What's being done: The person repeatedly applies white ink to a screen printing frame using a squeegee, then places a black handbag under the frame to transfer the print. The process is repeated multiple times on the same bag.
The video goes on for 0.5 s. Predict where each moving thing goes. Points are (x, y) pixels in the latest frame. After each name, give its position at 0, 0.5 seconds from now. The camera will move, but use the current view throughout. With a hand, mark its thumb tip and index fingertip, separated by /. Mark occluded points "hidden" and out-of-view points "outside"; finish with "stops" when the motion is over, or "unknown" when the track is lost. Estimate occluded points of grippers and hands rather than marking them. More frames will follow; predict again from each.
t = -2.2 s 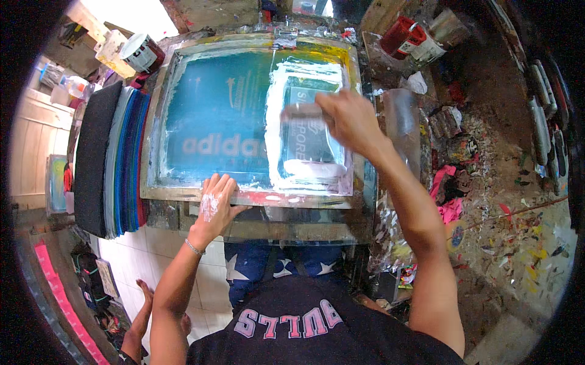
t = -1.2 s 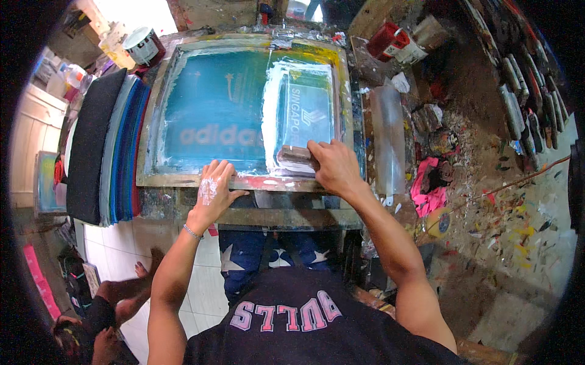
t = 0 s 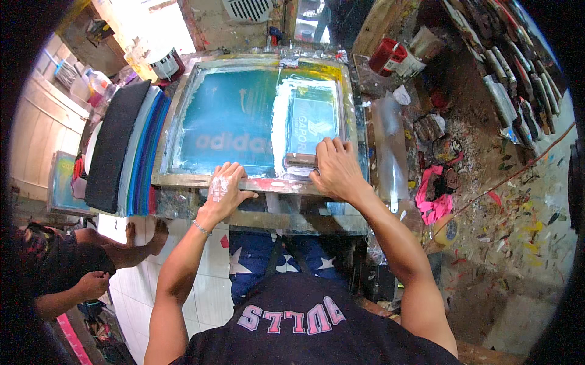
wooden squeegee: (303, 161) (319, 67)
wooden screen printing frame with blue mesh: (259, 120) (243, 83)
left hand: (252, 195)/(243, 178) (233, 109)/(219, 81)
right hand: (316, 167)/(319, 152) (307, 81)/(350, 69)

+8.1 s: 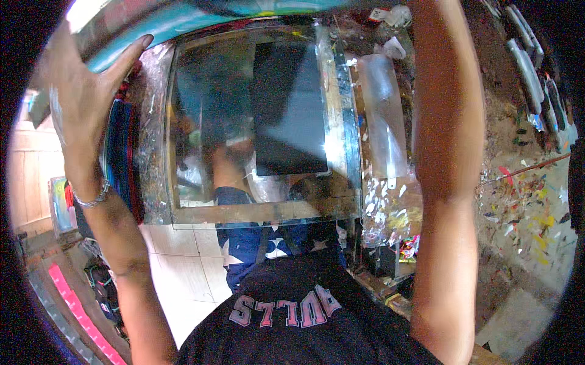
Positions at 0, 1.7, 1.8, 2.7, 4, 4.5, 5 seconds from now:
wooden squeegee: hidden (272, 81) (273, 92) (264, 56) (282, 136) (280, 49) (282, 145)
wooden screen printing frame with blue mesh: (210, 14) (228, 113) (228, 114) (229, 110) stops
left hand: (145, 52)/(97, 25) (233, 199)/(220, 185) (233, 198)/(220, 184) (232, 198)/(219, 184) (236, 195)/(220, 180) (233, 198)/(218, 184) (237, 191)/(221, 178)

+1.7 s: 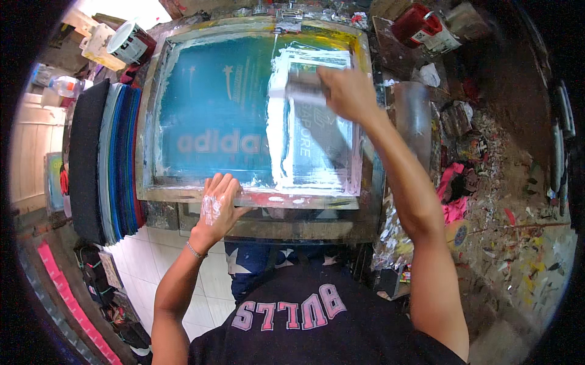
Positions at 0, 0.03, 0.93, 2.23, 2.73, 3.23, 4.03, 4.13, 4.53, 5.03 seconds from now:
wooden squeegee: (306, 86) (306, 98) (300, 56) (313, 151) (318, 52) (311, 160) (312, 166) (309, 173) (314, 66) (309, 96)
left hand: (248, 207)/(237, 192) (249, 206)/(237, 192) (248, 205)/(237, 191) (252, 202)/(237, 187) (249, 205)/(235, 191) (254, 198)/(239, 185) (254, 196)/(238, 181) (253, 197)/(238, 183) (251, 202)/(238, 186) (251, 202)/(236, 188)
right hand: (329, 85)/(324, 78) (329, 100)/(326, 93) (323, 64)/(315, 51) (339, 153)/(334, 144) (338, 57)/(331, 46) (337, 165)/(332, 156) (342, 171)/(338, 162) (335, 181)/(331, 175) (334, 73)/(328, 65) (328, 100)/(327, 90)

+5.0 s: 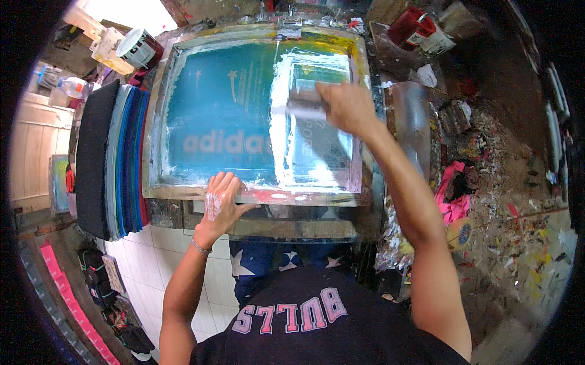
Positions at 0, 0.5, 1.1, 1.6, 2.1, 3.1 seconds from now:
wooden squeegee: (309, 101) (307, 166) (345, 40) (351, 13) outside outside
wooden screen printing frame with blue mesh: (258, 117) (253, 112) (206, 82) (232, 66) (228, 59) (236, 3)
black fabric bag: hidden hidden hidden (355, 102) (298, 158) (110, 215)
left hand: (253, 205)/(239, 191) (256, 197)/(242, 182) (208, 107)/(175, 75) (335, 119)/(332, 101) (294, 170)/(293, 161) (43, 163)/(39, 154)
right hand: (327, 105)/(326, 96) (324, 170)/(326, 163) (337, 62)/(402, 54) (361, 19)/(419, 34) (359, 5)/(417, 27) outside

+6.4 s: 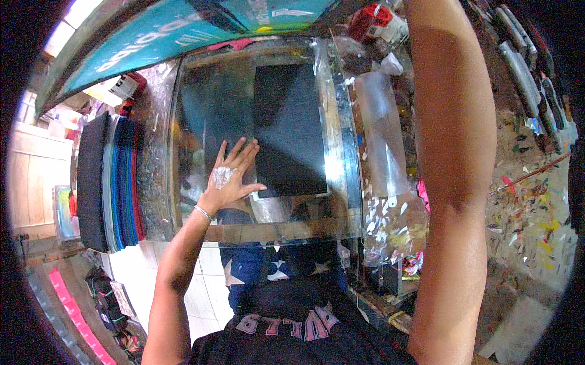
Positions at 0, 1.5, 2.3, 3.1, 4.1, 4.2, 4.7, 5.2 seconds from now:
wooden squeegee: hidden (282, 178) (271, 86) (261, 75) (265, 60) (262, 67) (268, 158) (280, 157)
wooden screen printing frame with blue mesh: (210, 23) (224, 132) (228, 132) (226, 132) stops
left hand: (263, 189)/(256, 145) (236, 214)/(222, 196) (236, 218)/(220, 204) (236, 219)/(221, 203) (237, 219)/(222, 203) (236, 220)/(221, 203) (238, 212)/(221, 197) (239, 208)/(221, 193)
right hand: outside (306, 176)/(301, 169) (290, 84)/(285, 79) (276, 75)/(271, 61) (282, 67)/(279, 53) (279, 73)/(273, 60) (285, 149)/(276, 142) (308, 157)/(301, 150)

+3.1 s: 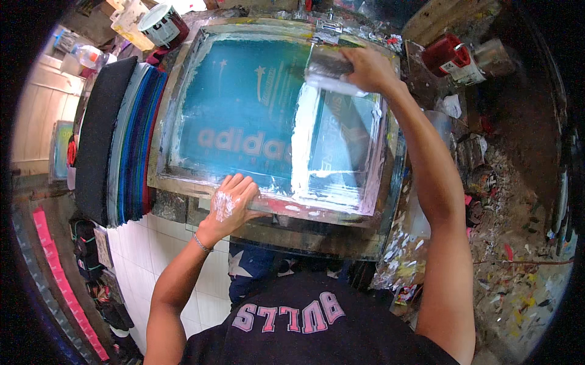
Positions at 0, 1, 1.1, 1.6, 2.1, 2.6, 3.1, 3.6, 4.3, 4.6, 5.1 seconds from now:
wooden squeegee: (329, 68) (337, 53) (333, 60) (316, 163) (332, 168) (333, 177) (340, 96) (348, 65) (332, 176) (327, 181) (340, 69)
left hand: (261, 214)/(252, 196) (262, 215)/(252, 195) (260, 214)/(251, 196) (265, 208)/(253, 190) (267, 203)/(253, 184) (267, 205)/(253, 186) (265, 209)/(251, 191) (262, 212)/(247, 194) (265, 209)/(251, 191) (263, 210)/(250, 191) (258, 210)/(246, 192)
right hand: (346, 75)/(343, 57) (353, 68)/(354, 52) (349, 73)/(346, 56) (335, 158)/(329, 149) (359, 176)/(356, 168) (361, 186)/(356, 176) (358, 106)/(355, 96) (367, 72)/(360, 62) (356, 185)/(354, 178) (349, 189)/(347, 180) (358, 75)/(354, 67)

